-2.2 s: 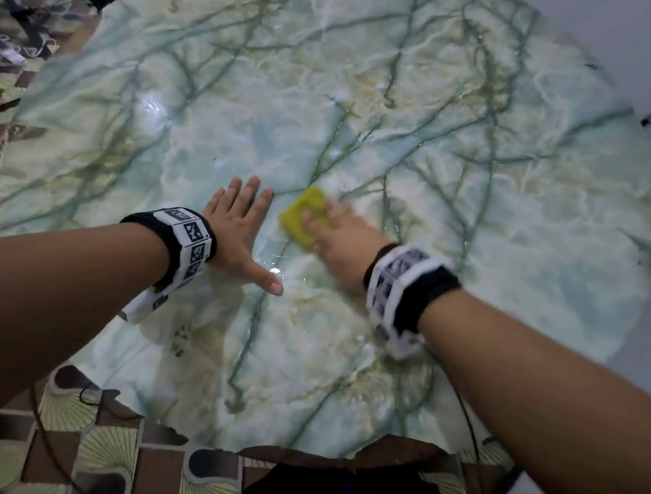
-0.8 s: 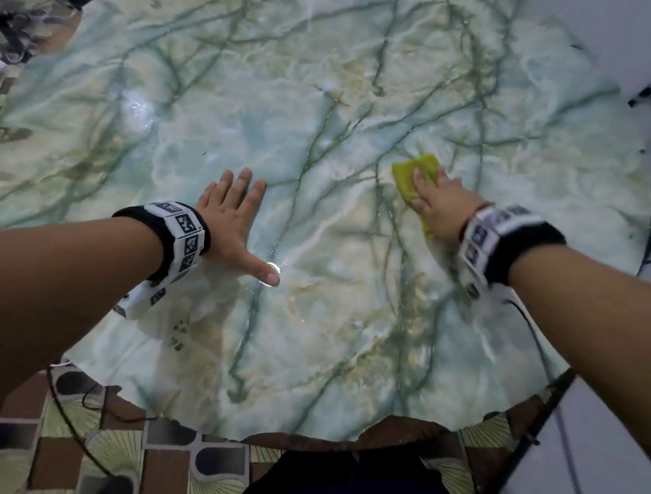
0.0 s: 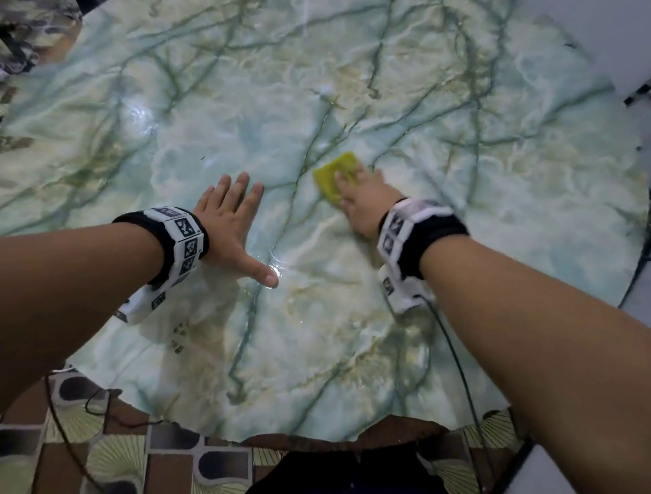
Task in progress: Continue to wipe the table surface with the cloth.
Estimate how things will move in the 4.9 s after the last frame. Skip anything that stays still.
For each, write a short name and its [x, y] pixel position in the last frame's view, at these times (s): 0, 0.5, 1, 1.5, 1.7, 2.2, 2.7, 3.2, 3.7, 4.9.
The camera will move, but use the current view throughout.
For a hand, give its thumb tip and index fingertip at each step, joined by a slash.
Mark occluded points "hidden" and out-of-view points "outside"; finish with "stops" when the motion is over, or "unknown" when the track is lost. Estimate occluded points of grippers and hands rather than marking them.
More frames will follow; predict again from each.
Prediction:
yellow cloth: [339, 178] [434, 201] [428, 215] [410, 208] [402, 178] [483, 186] [464, 153] [421, 133] [417, 172] [452, 205]
left hand: [280, 279]/[260, 182] [282, 280]/[261, 182] [295, 290]/[269, 191] [300, 287]/[269, 188] [298, 287]/[269, 189] [299, 286]/[269, 190] [301, 285]/[269, 189] [299, 283]/[269, 189] [289, 291]/[268, 188] [284, 300]/[268, 189]
right hand: [344, 201]/[339, 173] [435, 214]/[434, 185] [435, 232]/[429, 202] [424, 228]/[410, 199] [410, 197]/[402, 171] [480, 199]/[484, 171] [458, 169]/[465, 147] [415, 147]/[419, 123] [419, 185]/[415, 159] [451, 225]/[451, 198]

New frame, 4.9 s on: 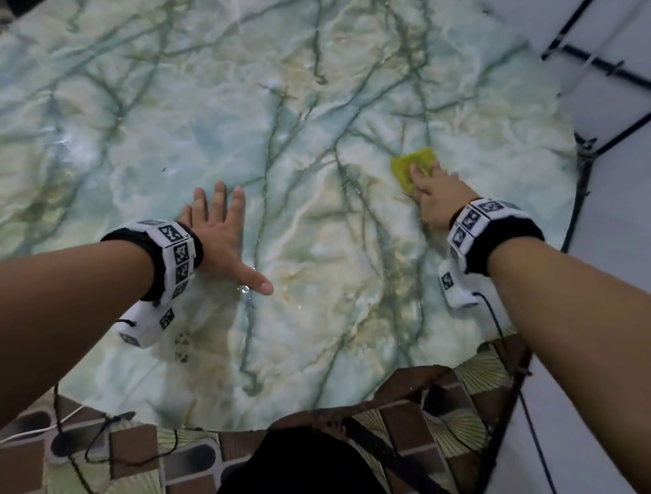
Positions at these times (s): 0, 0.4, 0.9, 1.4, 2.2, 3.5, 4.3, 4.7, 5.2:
yellow cloth: [414, 171] [435, 228] [438, 262] [388, 290] [308, 165] [239, 190] [308, 180] [332, 212] [328, 259]
left hand: [279, 287]/[239, 187] [283, 288]/[242, 188] [283, 290]/[244, 189] [281, 292]/[243, 189] [168, 259]/[185, 166] [168, 256]/[181, 165] [160, 258]/[182, 165] [160, 258]/[184, 166] [149, 267]/[183, 165]
right hand: [417, 189]/[412, 165] [448, 246]/[433, 217] [453, 286]/[438, 253] [402, 315]/[385, 282] [307, 191]/[307, 163] [252, 215]/[238, 186] [299, 204]/[306, 178] [330, 232]/[337, 203] [329, 284]/[328, 249]

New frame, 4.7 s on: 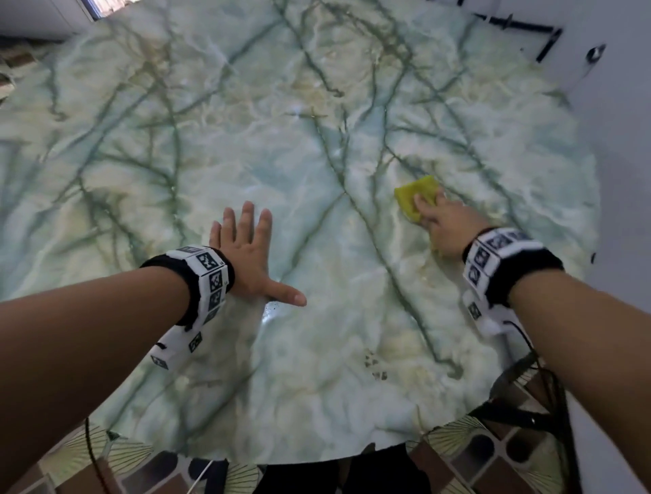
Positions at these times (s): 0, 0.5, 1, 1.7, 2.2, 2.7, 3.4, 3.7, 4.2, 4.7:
yellow cloth: [419, 201] [441, 241] [406, 252] [456, 222] [423, 287] [352, 335] [404, 322] [466, 262] [388, 201] [264, 301]
left hand: [308, 298]/[265, 209] [302, 310]/[265, 209] [303, 310]/[266, 209] [305, 310]/[267, 208] [305, 310]/[269, 209] [303, 311]/[268, 209] [301, 313]/[270, 211] [301, 314]/[268, 211] [224, 322]/[211, 218] [199, 330]/[193, 223]
right hand: [427, 218]/[417, 192] [453, 261]/[435, 232] [421, 271]/[402, 247] [465, 235]/[453, 210] [452, 307]/[424, 281] [374, 352]/[343, 333] [424, 344]/[397, 326] [470, 288]/[458, 259] [384, 217]/[380, 193] [279, 325]/[254, 302]

